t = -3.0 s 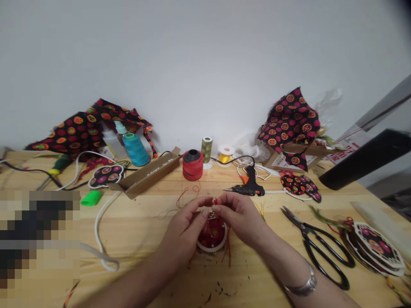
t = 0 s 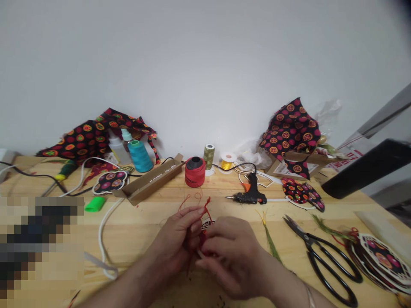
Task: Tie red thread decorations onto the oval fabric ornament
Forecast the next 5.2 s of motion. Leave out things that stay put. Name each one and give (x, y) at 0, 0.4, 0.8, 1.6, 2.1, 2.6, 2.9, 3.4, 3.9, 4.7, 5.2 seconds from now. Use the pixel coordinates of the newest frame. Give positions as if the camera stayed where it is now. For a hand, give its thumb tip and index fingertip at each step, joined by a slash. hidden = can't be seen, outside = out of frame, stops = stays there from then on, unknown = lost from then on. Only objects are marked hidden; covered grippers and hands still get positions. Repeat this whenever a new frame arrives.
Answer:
knotted red thread bundle: (207, 210) (212, 211) (214, 214) (216, 213) (215, 214) (216, 215) (218, 214) (219, 214) (221, 213) (218, 214) (218, 215)
left hand: (206, 208)/(196, 221) (210, 212)/(208, 218) (214, 216)/(216, 219) (216, 217)/(219, 223) (218, 218)/(219, 221) (216, 218)/(217, 224) (216, 218)/(218, 216) (222, 225)/(220, 230) (220, 230)/(225, 234) (216, 226)/(217, 207) (213, 222)/(222, 220)
right hand: (203, 257)/(204, 264) (213, 215)/(208, 210) (212, 214)/(212, 214) (213, 211)/(216, 215) (213, 212)/(213, 219) (211, 217)/(217, 219) (216, 213)/(218, 218) (220, 210)/(218, 214) (217, 210)/(221, 215) (215, 217)/(219, 220) (215, 217)/(218, 219)

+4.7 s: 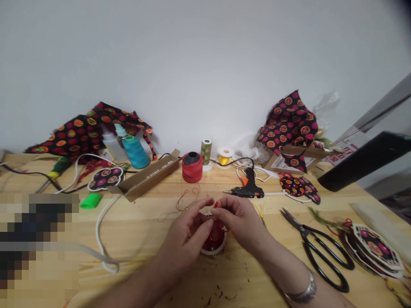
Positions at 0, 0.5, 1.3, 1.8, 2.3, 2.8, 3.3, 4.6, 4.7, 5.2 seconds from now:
knotted red thread bundle: (215, 208) (215, 209) (214, 210) (215, 210) (215, 210) (207, 204) (203, 204) (212, 208) stops
left hand: (213, 220)/(214, 201) (211, 216)/(219, 214) (213, 216)/(219, 213) (213, 216)/(217, 217) (216, 217)/(219, 216) (208, 207)/(208, 207) (203, 206)/(201, 210) (215, 213)/(216, 222) (215, 212)/(217, 220) (213, 212)/(209, 226)
right hand: (212, 211)/(216, 214) (212, 211)/(215, 213) (212, 211)/(215, 213) (212, 212)/(217, 214) (210, 211)/(217, 213) (216, 206)/(215, 215) (205, 242)/(200, 245) (213, 199)/(208, 215) (210, 204)/(205, 219) (209, 212)/(208, 216)

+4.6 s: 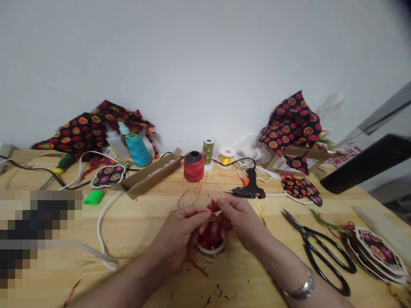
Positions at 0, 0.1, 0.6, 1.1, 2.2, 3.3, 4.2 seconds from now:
knotted red thread bundle: (213, 207) (212, 207) (211, 209) (214, 207) (217, 205) (221, 201) (214, 207)
left hand: (216, 213)/(217, 221) (216, 211)/(217, 220) (214, 211)/(210, 225) (216, 214)/(217, 221) (219, 222)/(221, 223) (192, 201)/(192, 188) (215, 214)/(218, 216)
right hand: (214, 199)/(208, 215) (212, 203)/(206, 218) (210, 211)/(209, 215) (215, 207)/(215, 214) (216, 204)/(217, 213) (218, 202)/(222, 211) (212, 209)/(213, 214)

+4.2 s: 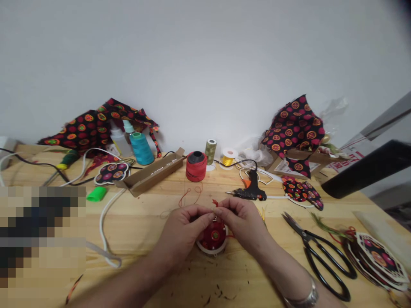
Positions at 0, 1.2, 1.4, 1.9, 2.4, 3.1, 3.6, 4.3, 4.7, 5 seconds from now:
knotted red thread bundle: (216, 207) (210, 206) (208, 204) (205, 203) (212, 205) (212, 204) (214, 207) (218, 206) (222, 201) (224, 203)
left hand: (217, 214)/(219, 217) (213, 210)/(213, 214) (212, 208)/(208, 215) (209, 205)/(204, 211) (215, 211)/(215, 215) (215, 209)/(218, 213) (216, 212)/(215, 219) (217, 216)/(215, 227) (222, 224)/(226, 234) (206, 213)/(209, 217)
right hand: (214, 209)/(215, 214) (216, 208)/(211, 212) (220, 209)/(220, 220) (200, 261)/(203, 264) (210, 207)/(212, 206) (209, 208)/(208, 214) (213, 209)/(214, 213) (222, 203)/(220, 208) (219, 199)/(222, 206) (222, 199)/(226, 207)

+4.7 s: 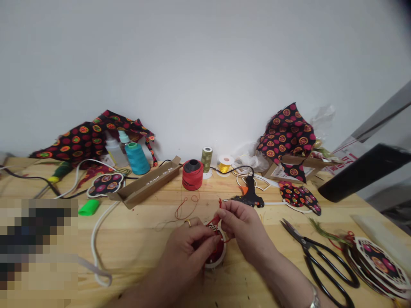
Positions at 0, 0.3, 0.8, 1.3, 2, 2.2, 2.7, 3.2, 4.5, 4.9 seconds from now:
knotted red thread bundle: (219, 211) (221, 213) (211, 215) (211, 217) (208, 217) (204, 215) (200, 211) (206, 218) (210, 219) (211, 216)
left hand: (220, 236)/(224, 247) (203, 225)/(206, 229) (215, 230)/(217, 213) (214, 228)/(216, 225) (213, 223)/(211, 226) (209, 220)/(208, 222) (203, 215)/(199, 220) (211, 222)/(212, 223) (215, 223)/(215, 224) (215, 224)/(216, 227)
right hand: (216, 210)/(219, 217) (218, 210)/(223, 217) (212, 219)/(213, 224) (211, 220)/(213, 224) (212, 215)/(208, 224) (214, 220)/(212, 233) (200, 262)/(196, 265) (209, 221)/(210, 215) (206, 222)/(207, 221) (209, 220)/(212, 224)

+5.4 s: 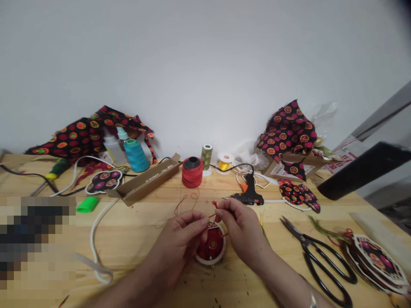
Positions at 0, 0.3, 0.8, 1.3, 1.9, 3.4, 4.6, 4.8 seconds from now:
knotted red thread bundle: (215, 210) (216, 212) (218, 207) (215, 210) outside (206, 211) (202, 210) (199, 208)
left hand: (211, 218)/(208, 224) (218, 227)/(215, 238) (215, 235)/(222, 246) (197, 211)/(206, 203) (210, 260)/(208, 210) (206, 218)/(215, 218) (205, 211)/(203, 212) (202, 209)/(200, 211)
right hand: (219, 210)/(217, 216) (220, 208)/(218, 214) (216, 205)/(219, 212) (212, 209)/(217, 217) outside (207, 211)/(207, 216) (208, 212)/(202, 218) (209, 220)/(206, 226)

